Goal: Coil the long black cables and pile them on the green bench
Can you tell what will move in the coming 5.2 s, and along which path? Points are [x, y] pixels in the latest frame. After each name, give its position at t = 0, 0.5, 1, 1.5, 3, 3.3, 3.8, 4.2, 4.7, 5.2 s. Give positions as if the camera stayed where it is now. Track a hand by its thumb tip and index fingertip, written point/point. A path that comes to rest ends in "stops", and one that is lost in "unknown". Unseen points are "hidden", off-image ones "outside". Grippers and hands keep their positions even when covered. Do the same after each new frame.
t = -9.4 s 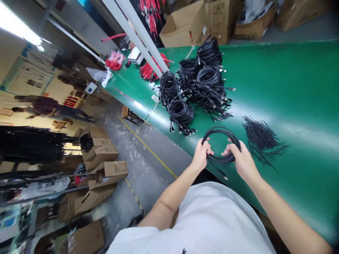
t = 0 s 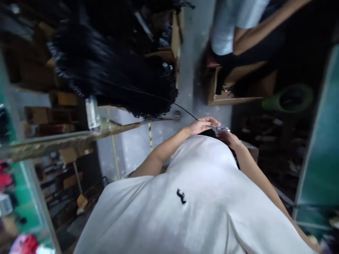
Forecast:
long black cable with plug: [190, 114] [218, 123] [216, 121] [219, 118] [241, 118] [233, 118] [233, 114] [215, 104] [188, 111] hidden
left hand: [211, 125]/[215, 125] [217, 117]/[220, 116] [217, 116]/[221, 115] [221, 113]/[224, 112] [248, 109]/[231, 118] [238, 102]/[222, 123] [233, 109]/[232, 111] [200, 98]/[205, 99] [174, 107]/[175, 106] [152, 110]/[151, 110]
right hand: [221, 129]/[218, 133] [245, 121]/[231, 120] [237, 125]/[232, 118] [237, 120]/[232, 116] [264, 129]/[259, 123] [262, 129]/[255, 126] [253, 122]/[247, 123] [243, 117]/[238, 119] [237, 114]/[232, 115] [237, 112]/[234, 115]

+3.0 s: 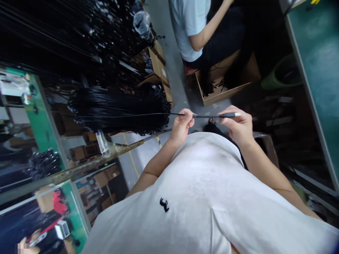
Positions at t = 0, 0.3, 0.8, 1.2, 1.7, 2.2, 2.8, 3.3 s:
long black cable with plug: [196, 116] [192, 118] [197, 113] [187, 108] [177, 119] hidden hidden hidden
left hand: [192, 109]/[190, 119] [188, 105]/[187, 124] [194, 109]/[195, 110] [174, 106]/[177, 106] [163, 120]/[163, 118] [146, 127]/[144, 128] [170, 153]/[170, 153] [162, 180]/[164, 179]
right hand: [219, 119]/[218, 115] [217, 120]/[216, 119] [217, 115]/[216, 116] [216, 111]/[215, 114] [216, 108]/[215, 111] [219, 106]/[219, 109] [203, 129]/[206, 129] [157, 175]/[161, 172]

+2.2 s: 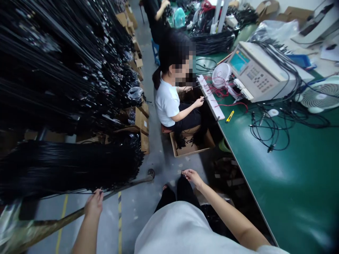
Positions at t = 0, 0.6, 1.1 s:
left hand: [101, 191]/[98, 192] [124, 233]/[124, 231] outside
right hand: [184, 172]/[185, 174] [169, 197]/[172, 195] outside

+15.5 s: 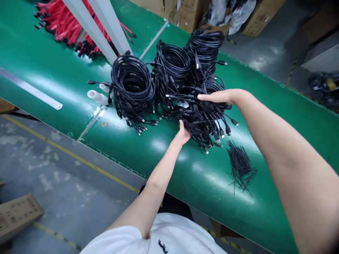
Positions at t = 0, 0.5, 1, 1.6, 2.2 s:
large stack of coiled black cables: [206, 114] [205, 119] [207, 117] [205, 118] [213, 118]
left hand: [183, 119]/[195, 119] [194, 127]/[194, 124] [193, 122]/[198, 122] [196, 129]/[194, 127] [188, 121]/[199, 124]
right hand: [201, 98]/[201, 100] [205, 113]/[204, 120] [210, 109]/[209, 117] [208, 115]/[202, 120] [223, 107]/[214, 117]

